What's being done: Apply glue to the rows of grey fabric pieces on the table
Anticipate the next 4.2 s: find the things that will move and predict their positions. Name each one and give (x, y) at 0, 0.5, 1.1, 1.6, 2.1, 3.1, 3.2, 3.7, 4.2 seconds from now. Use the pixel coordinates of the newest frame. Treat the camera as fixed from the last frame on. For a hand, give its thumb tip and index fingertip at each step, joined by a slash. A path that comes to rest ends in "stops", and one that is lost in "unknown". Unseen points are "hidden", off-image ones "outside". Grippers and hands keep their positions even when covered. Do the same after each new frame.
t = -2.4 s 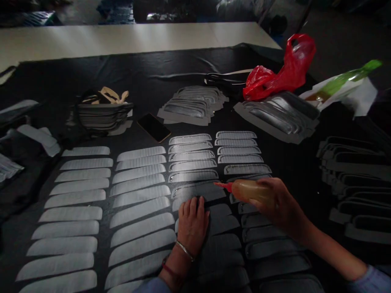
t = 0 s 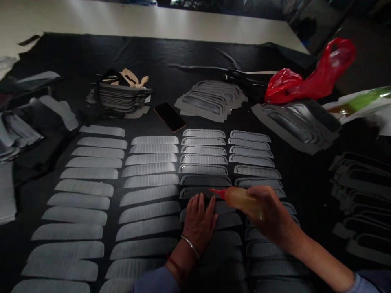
amber glue bottle with red nozzle: (242, 200) (264, 205) (265, 207) (242, 197) (255, 206) (213, 214) (213, 212) (227, 212) (248, 217)
left hand: (215, 213)/(214, 197) (214, 212)/(215, 198) (214, 212)/(215, 198) (214, 213)/(215, 197) (216, 225)/(213, 208) (218, 232)/(213, 213) (218, 233)/(213, 213) (219, 232)/(211, 211) (219, 230)/(216, 210)
right hand: (246, 206)/(248, 195) (268, 214)/(271, 202) (269, 217)/(273, 203) (247, 204)/(253, 190) (259, 212)/(266, 196) (219, 219)/(217, 206) (219, 218)/(218, 204) (232, 219)/(232, 204) (255, 226)/(254, 211)

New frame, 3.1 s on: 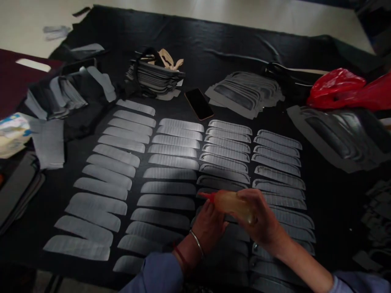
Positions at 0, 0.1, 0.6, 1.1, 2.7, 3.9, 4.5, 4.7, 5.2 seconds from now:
amber glue bottle with red nozzle: (232, 204) (233, 203) (246, 207) (267, 216) (321, 241) (237, 233) (236, 230) (238, 231) (241, 234)
left hand: (227, 224)/(226, 205) (228, 224)/(226, 205) (229, 224)/(224, 203) (229, 221)/(230, 203) (228, 221)/(230, 204) (227, 250)/(223, 227) (227, 248)/(223, 226) (227, 247)/(223, 226) (223, 243)/(222, 225)
right hand: (236, 211)/(239, 198) (237, 210)/(240, 197) (250, 214)/(254, 200) (272, 227)/(276, 212) (343, 250)/(331, 234) (242, 241)/(247, 224) (240, 236)/(244, 222) (242, 237)/(246, 224) (244, 240)/(247, 227)

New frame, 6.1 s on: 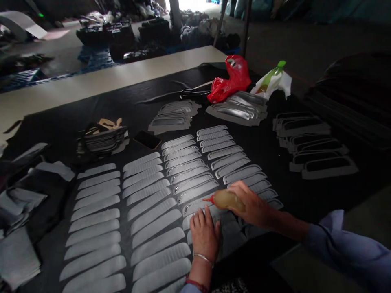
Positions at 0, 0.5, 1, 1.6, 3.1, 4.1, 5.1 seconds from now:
amber glue bottle with red nozzle: (227, 199) (229, 199) (242, 197) (253, 200) (273, 210) (234, 210) (206, 218)
left hand: (214, 220)/(207, 208) (215, 220)/(207, 207) (217, 219)/(208, 206) (217, 219)/(207, 207) (219, 223)/(209, 208) (219, 233)/(208, 220) (219, 233)/(206, 220)
right hand: (229, 204)/(224, 194) (232, 203)/(226, 194) (245, 201)/(237, 191) (259, 206)/(255, 194) (281, 212)/(283, 199) (237, 213)/(235, 196) (210, 219)/(205, 208)

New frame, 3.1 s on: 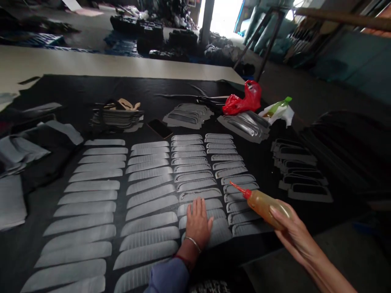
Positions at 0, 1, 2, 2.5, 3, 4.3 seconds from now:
amber glue bottle with red nozzle: (265, 207) (231, 202) (205, 204) (205, 205) (216, 202) (244, 203)
left hand: (211, 215)/(205, 201) (209, 225)/(202, 211) (209, 224)/(200, 211) (208, 223)/(201, 212) (208, 223)/(201, 211) (207, 222)/(205, 209)
right hand: (272, 207)/(274, 200) (234, 204)/(234, 192) (208, 206)/(206, 195) (209, 208)/(206, 197) (220, 205)/(218, 195) (247, 206)/(245, 196)

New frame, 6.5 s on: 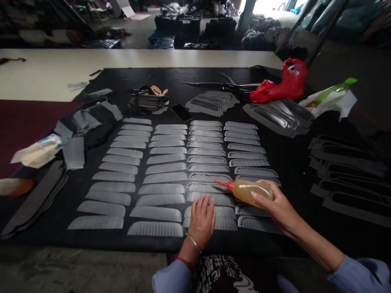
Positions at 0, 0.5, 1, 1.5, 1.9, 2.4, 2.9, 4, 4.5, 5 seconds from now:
amber glue bottle with red nozzle: (250, 192) (216, 194) (215, 192) (222, 194) (235, 197) (248, 201) (260, 206) (254, 196) (243, 204) (218, 210)
left hand: (213, 212)/(214, 200) (211, 215)/(209, 205) (210, 215)/(210, 203) (210, 214)/(210, 203) (210, 214)/(212, 203) (210, 214)/(212, 203) (210, 214)/(212, 203) (211, 214)/(210, 202) (212, 228)/(212, 217) (211, 232)/(210, 218)
right hand: (252, 191)/(257, 184) (220, 199)/(220, 186) (218, 196)/(216, 184) (226, 198)/(224, 187) (238, 201)/(236, 189) (251, 207)/(250, 195) (262, 211)/(262, 198) (258, 197)/(260, 189) (244, 206)/(249, 194) (221, 213)/(221, 199)

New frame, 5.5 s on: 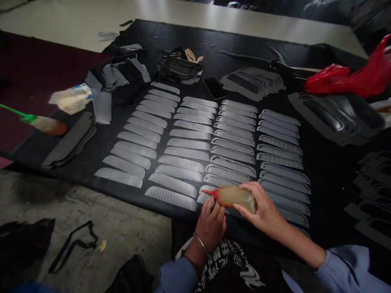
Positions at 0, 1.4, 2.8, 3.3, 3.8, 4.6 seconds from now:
amber glue bottle with red nozzle: (234, 198) (252, 201) (295, 225) (301, 235) (292, 219) (278, 212)
right hand: (238, 202)/(239, 189) (256, 208)/(256, 194) (295, 230)/(300, 217) (301, 241)/(306, 228) (300, 221)/(299, 211) (286, 213)/(285, 203)

